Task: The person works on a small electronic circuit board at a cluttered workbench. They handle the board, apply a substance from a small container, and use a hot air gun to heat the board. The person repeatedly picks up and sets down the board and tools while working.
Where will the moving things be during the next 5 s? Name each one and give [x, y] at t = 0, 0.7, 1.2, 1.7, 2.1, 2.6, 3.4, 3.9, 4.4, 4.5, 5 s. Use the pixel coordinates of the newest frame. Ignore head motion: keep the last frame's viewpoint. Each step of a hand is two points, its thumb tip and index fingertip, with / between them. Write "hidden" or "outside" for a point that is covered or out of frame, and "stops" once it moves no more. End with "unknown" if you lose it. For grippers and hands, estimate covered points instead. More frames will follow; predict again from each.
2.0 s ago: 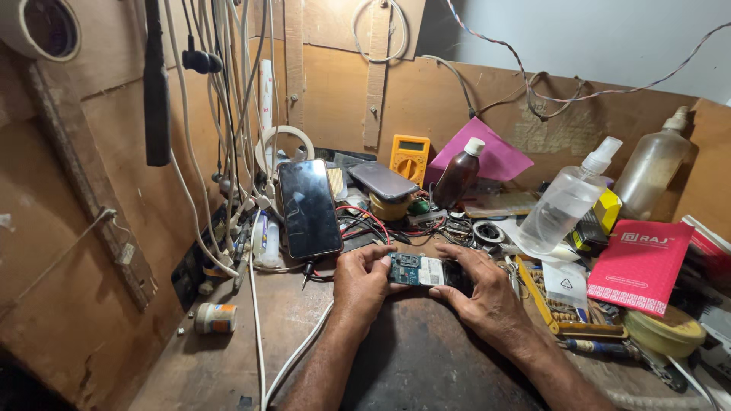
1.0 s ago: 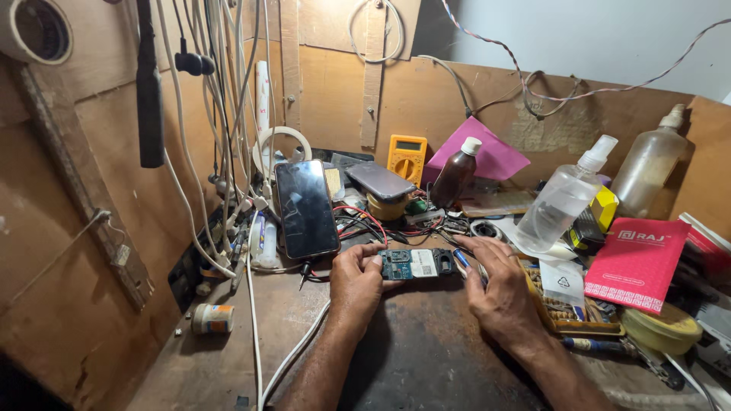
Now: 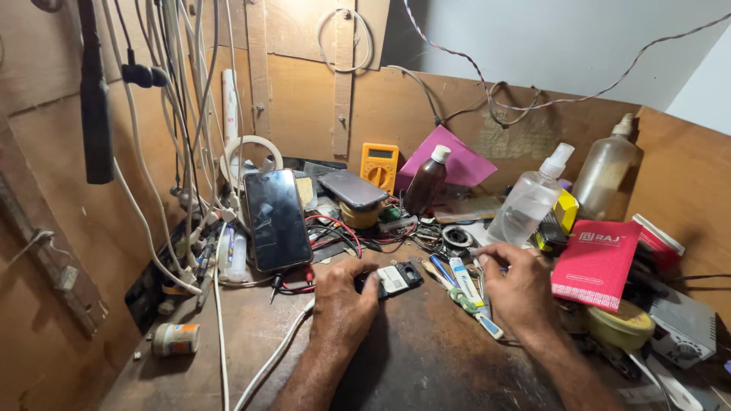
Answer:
small phone circuit board: [392, 280] [391, 283] [390, 281] [387, 281] [392, 279] [412, 279] stops
green-handled toothbrush: [456, 293] [457, 292] [437, 267] [433, 283] [482, 268] [470, 289] hidden hidden [480, 299] stops
left hand: [375, 274]/[373, 264] [377, 307]/[358, 259] [369, 303]/[352, 262] [368, 302]/[349, 258] [371, 304]/[354, 257] [378, 277]/[371, 253] [454, 258]/[441, 257] [486, 258]/[480, 251] [467, 268]/[472, 260] [451, 262]/[457, 251] [400, 275]/[401, 263]
right hand: [484, 257]/[484, 251] [449, 294]/[462, 289] [439, 269]/[441, 266] [428, 285]/[437, 277] [483, 277]/[489, 268] [464, 295]/[469, 276] [436, 316]/[454, 326] [483, 299]/[494, 297] [527, 298]/[526, 284] [528, 300]/[525, 285] [494, 307]/[489, 292]

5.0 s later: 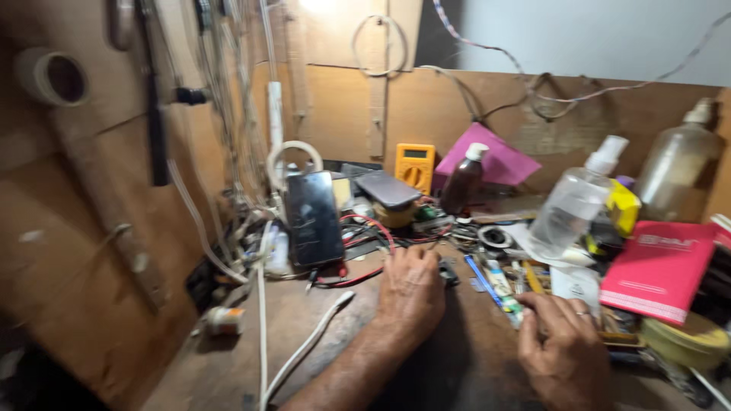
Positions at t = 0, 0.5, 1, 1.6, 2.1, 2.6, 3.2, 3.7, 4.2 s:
small phone circuit board: [447, 275] [447, 275] [420, 282] [444, 277] stops
small brass part with wires: hidden hidden hidden hidden hidden [471, 219] [459, 220] [456, 222] [487, 220]
left hand: [432, 276]/[433, 264] [428, 289]/[422, 273] [410, 287]/[409, 277] [419, 244]/[420, 236] [462, 239]/[467, 228] [458, 215]/[456, 216] [451, 225]/[449, 210] [489, 252]/[496, 247] [491, 229]/[484, 220]
right hand: [530, 313]/[525, 297] [503, 309]/[500, 292] [445, 286]/[446, 266] [541, 261]/[548, 249] [530, 257]/[536, 248] [542, 262]/[552, 252] [542, 266]/[550, 259] [565, 270]/[582, 265] [572, 271]/[591, 267]

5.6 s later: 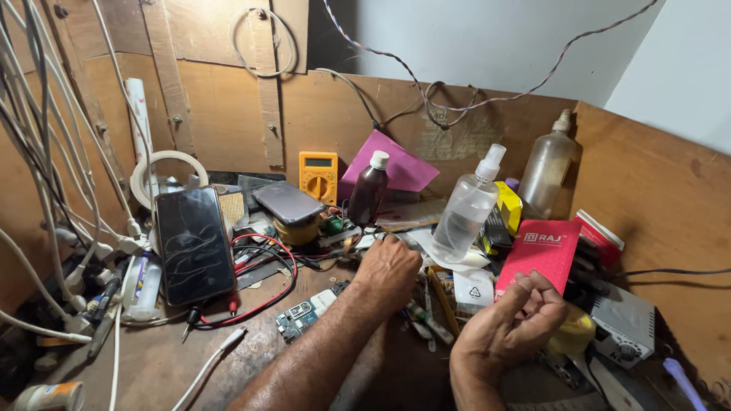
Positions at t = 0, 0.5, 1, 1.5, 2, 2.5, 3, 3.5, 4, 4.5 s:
small phone circuit board: [313, 309] [313, 309] [313, 309] [313, 309] [313, 309] [313, 309] [313, 309] [303, 299] [309, 300] [309, 295]
small black phone frame piece: hidden hidden hidden hidden hidden hidden hidden [386, 228] [388, 268] [384, 271]
left hand: [402, 280]/[399, 273] [411, 283]/[417, 270] [351, 279]/[362, 265] [350, 243]/[358, 237] [328, 315]/[320, 284] [318, 315]/[308, 279] [322, 317]/[302, 269] [321, 316]/[308, 286] [325, 311]/[306, 274] [320, 291]/[329, 273]
right hand: [524, 282]/[535, 281] [510, 270]/[516, 274] [387, 298]/[399, 281] [408, 290]/[415, 285] [402, 287]/[410, 281] [401, 283]/[408, 279] [342, 265]/[348, 250] [376, 233]/[384, 220] [387, 274]/[393, 257] [378, 274]/[384, 258]

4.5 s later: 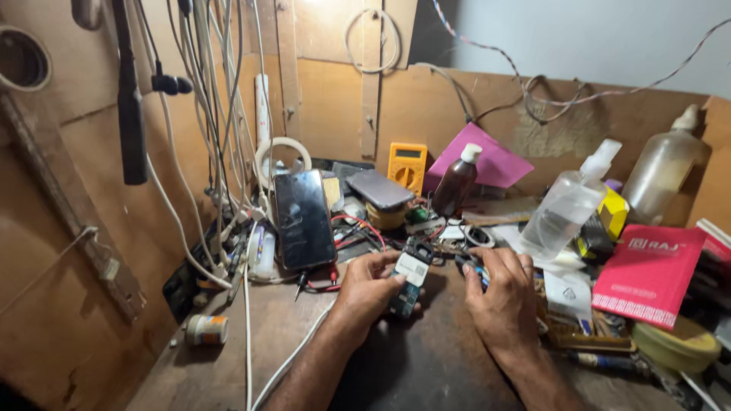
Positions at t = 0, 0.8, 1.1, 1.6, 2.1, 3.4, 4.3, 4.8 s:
small phone circuit board: [409, 277] [409, 280] [403, 284] [404, 279] [400, 272] [392, 273] [394, 272] [403, 263]
green-handled toothbrush: [509, 307] [509, 307] [509, 307] [509, 307] hidden [417, 306] [422, 291] [430, 280]
small black phone frame piece: [472, 267] [457, 278] [453, 280] stops
left hand: [406, 279]/[414, 263] [402, 276]/[421, 263] [401, 287]/[411, 262] [398, 284]/[406, 264] [394, 282]/[393, 262] [388, 281]/[405, 266] [391, 281]/[406, 266] [395, 265]/[407, 258]
right hand: [466, 269]/[474, 254] [449, 286]/[459, 263] [445, 286]/[457, 265] [516, 253]/[520, 248] [498, 275]/[507, 277] [427, 330]/[402, 297] [436, 311]/[416, 278] [413, 286]/[420, 295]

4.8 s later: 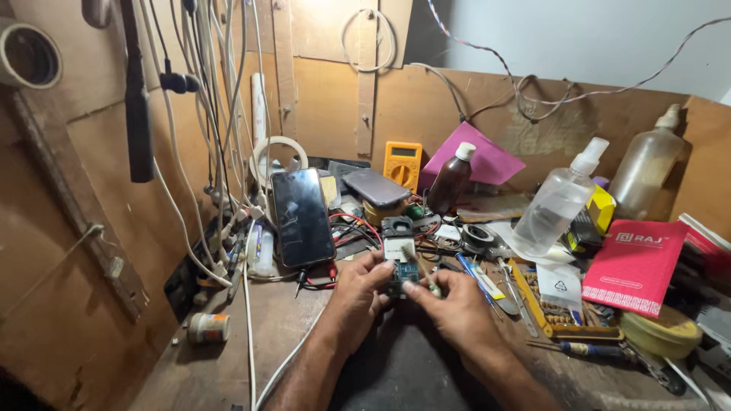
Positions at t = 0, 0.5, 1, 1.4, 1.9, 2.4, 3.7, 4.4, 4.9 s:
small phone circuit board: [400, 258] [413, 274] [404, 277] [398, 279] [399, 273] [398, 278] stops
green-handled toothbrush: [426, 274] [466, 257] [449, 269] [422, 278] [423, 284] [424, 275] [440, 274] [435, 278] [430, 293]
left hand: [391, 260]/[402, 253] [411, 284]/[400, 248] [408, 286]/[384, 259] [407, 287]/[389, 268] [404, 282]/[381, 260] [403, 288]/[384, 268] stops
right hand: [408, 281]/[415, 290] [445, 270]/[443, 265] [453, 278]/[447, 254] [445, 304]/[421, 266] [443, 306]/[427, 278] [432, 290]/[424, 271] [446, 281]/[441, 264] [443, 293]/[433, 277] [432, 302]/[420, 286]

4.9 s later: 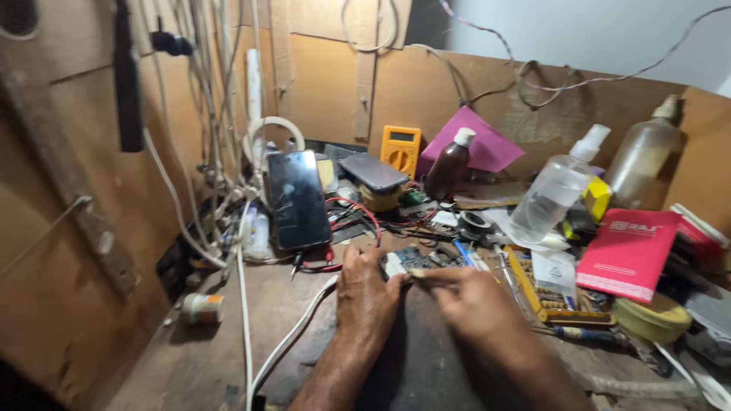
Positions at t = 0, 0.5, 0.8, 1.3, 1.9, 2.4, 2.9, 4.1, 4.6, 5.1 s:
small phone circuit board: [399, 264] [400, 263] [400, 260] [398, 238] [394, 253] [399, 258] [397, 263] [394, 264] [398, 262] [398, 260]
green-handled toothbrush: [428, 276] [446, 281] [448, 280] [466, 278] [465, 276] [463, 273] [426, 251] [414, 243] [420, 240] [462, 245]
left hand: [403, 274]/[381, 253] [407, 275]/[385, 252] [406, 277]/[383, 249] [388, 237]/[389, 249] [382, 243]/[383, 260] [398, 278]/[378, 234] [392, 279]/[366, 232] stops
right hand: [430, 286]/[417, 270] [456, 289]/[450, 271] [453, 288]/[449, 272] [461, 281]/[465, 261] [458, 279]/[463, 259] [456, 280]/[459, 254] [432, 268]/[426, 245] [423, 254]/[417, 240] [419, 248]/[415, 235] [458, 250]/[463, 237]

